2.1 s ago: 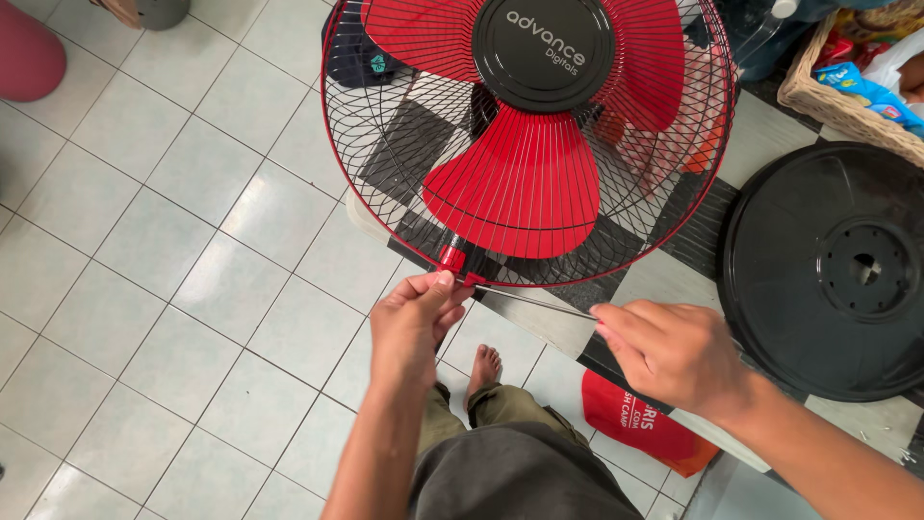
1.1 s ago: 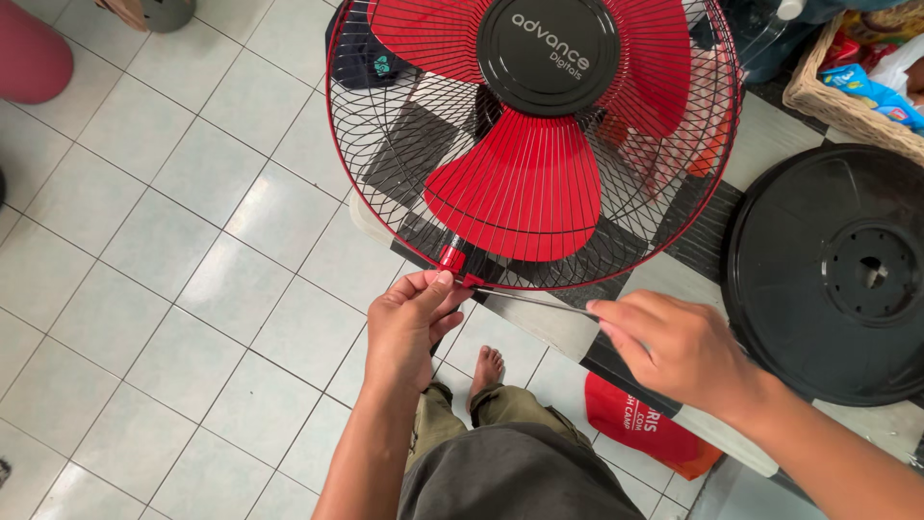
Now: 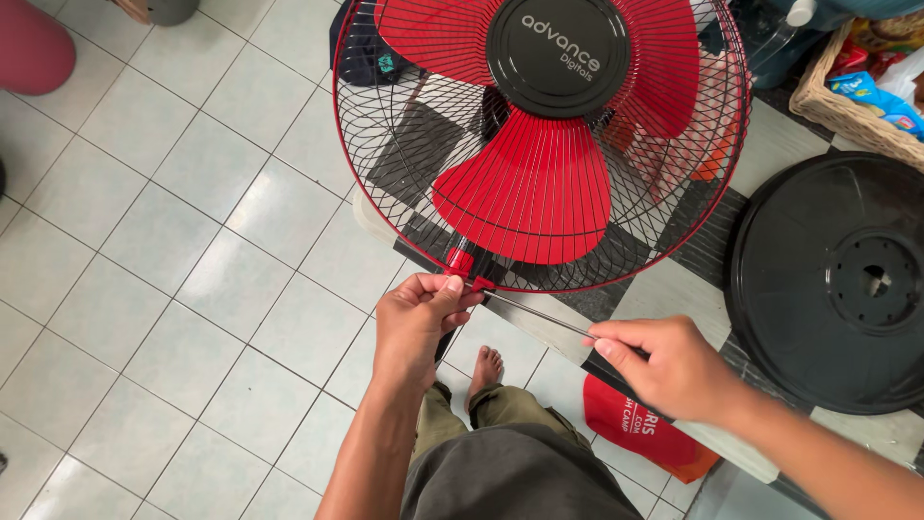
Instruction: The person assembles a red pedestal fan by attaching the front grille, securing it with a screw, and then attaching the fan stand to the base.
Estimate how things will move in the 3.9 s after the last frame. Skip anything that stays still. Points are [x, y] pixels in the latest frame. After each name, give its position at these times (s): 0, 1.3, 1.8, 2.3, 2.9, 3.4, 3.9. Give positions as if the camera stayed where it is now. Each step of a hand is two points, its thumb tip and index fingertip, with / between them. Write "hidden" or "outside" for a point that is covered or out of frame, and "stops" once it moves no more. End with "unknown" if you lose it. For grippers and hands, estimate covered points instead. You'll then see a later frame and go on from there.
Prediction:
screwdriver with red and black handle: [589, 337] [600, 329] [602, 334] [589, 346] [751, 271] [740, 242] [745, 267]
red fan head with wire grille: [544, 107] [546, 99] [549, 101] [544, 95] [540, 100] [521, 96] [521, 89]
left hand: [457, 276]/[456, 287] [449, 270]/[451, 279] [453, 275]/[456, 283] [451, 277]/[450, 290] [417, 259]/[409, 250] [348, 175]/[331, 163] [366, 177]/[345, 162]
right hand: [601, 343]/[588, 338] [616, 341]/[615, 322] [613, 344]/[615, 329] [603, 352]/[594, 373] [705, 282]/[686, 292] [687, 230]/[688, 241] [705, 255]/[699, 260]

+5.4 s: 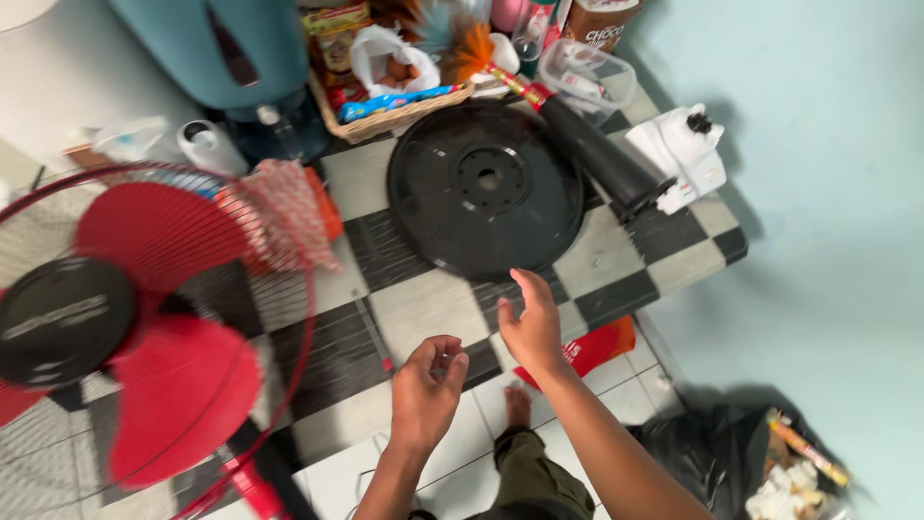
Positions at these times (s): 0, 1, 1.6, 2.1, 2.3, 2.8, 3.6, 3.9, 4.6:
black fan stand pole with red collar: [595, 149] [595, 149] [595, 149] [595, 149] [595, 149] [589, 137] [626, 117] [652, 60] [593, 66]
round black fan base: [487, 185] [487, 185] [487, 185] [487, 185] [487, 185] [495, 186] [496, 202] [498, 200] [495, 209]
left hand: [462, 357]/[456, 346] [610, 276]/[601, 271] [689, 241]/[681, 238] [605, 215]/[596, 212] [558, 221]/[549, 220] [552, 231]/[513, 189] [558, 272]/[530, 206] [550, 248]/[523, 209] [448, 254]/[407, 258]
right hand: [504, 300]/[514, 270] [630, 246]/[635, 245] [701, 211]/[706, 203] [728, 177]/[723, 167] [670, 130]/[671, 120] [592, 162]/[617, 133] [615, 141]/[639, 128] [622, 97]/[652, 78] [560, 100]/[565, 86]

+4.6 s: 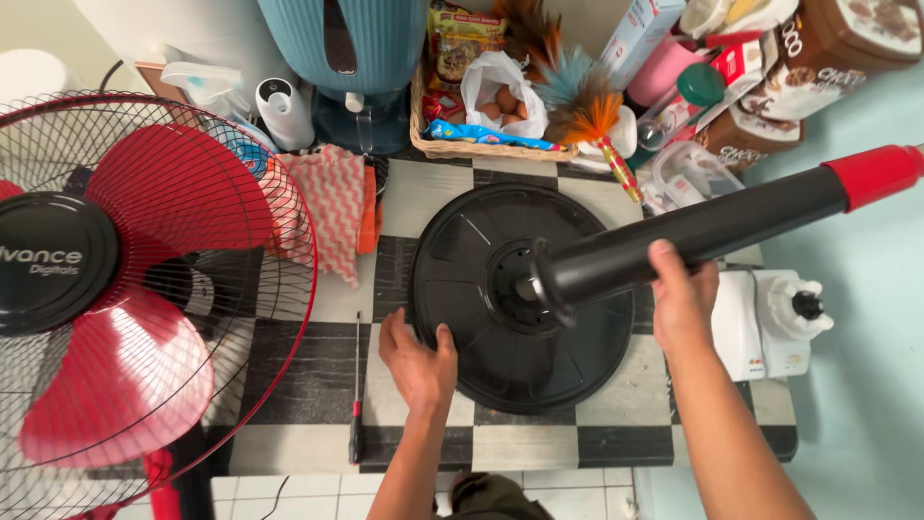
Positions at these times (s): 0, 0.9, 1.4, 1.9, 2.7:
black fan stand pole with red collar: [715, 231] [610, 231] [616, 239] [618, 233] [621, 221]
left hand: [442, 329]/[397, 310] [445, 334]/[397, 310] [445, 336]/[398, 311] [447, 336]/[399, 310] [516, 326]/[508, 298]
right hand: [655, 247]/[668, 228] [533, 283]/[543, 244] [551, 298]/[550, 231] [567, 297]/[543, 234] [606, 246]/[623, 190]

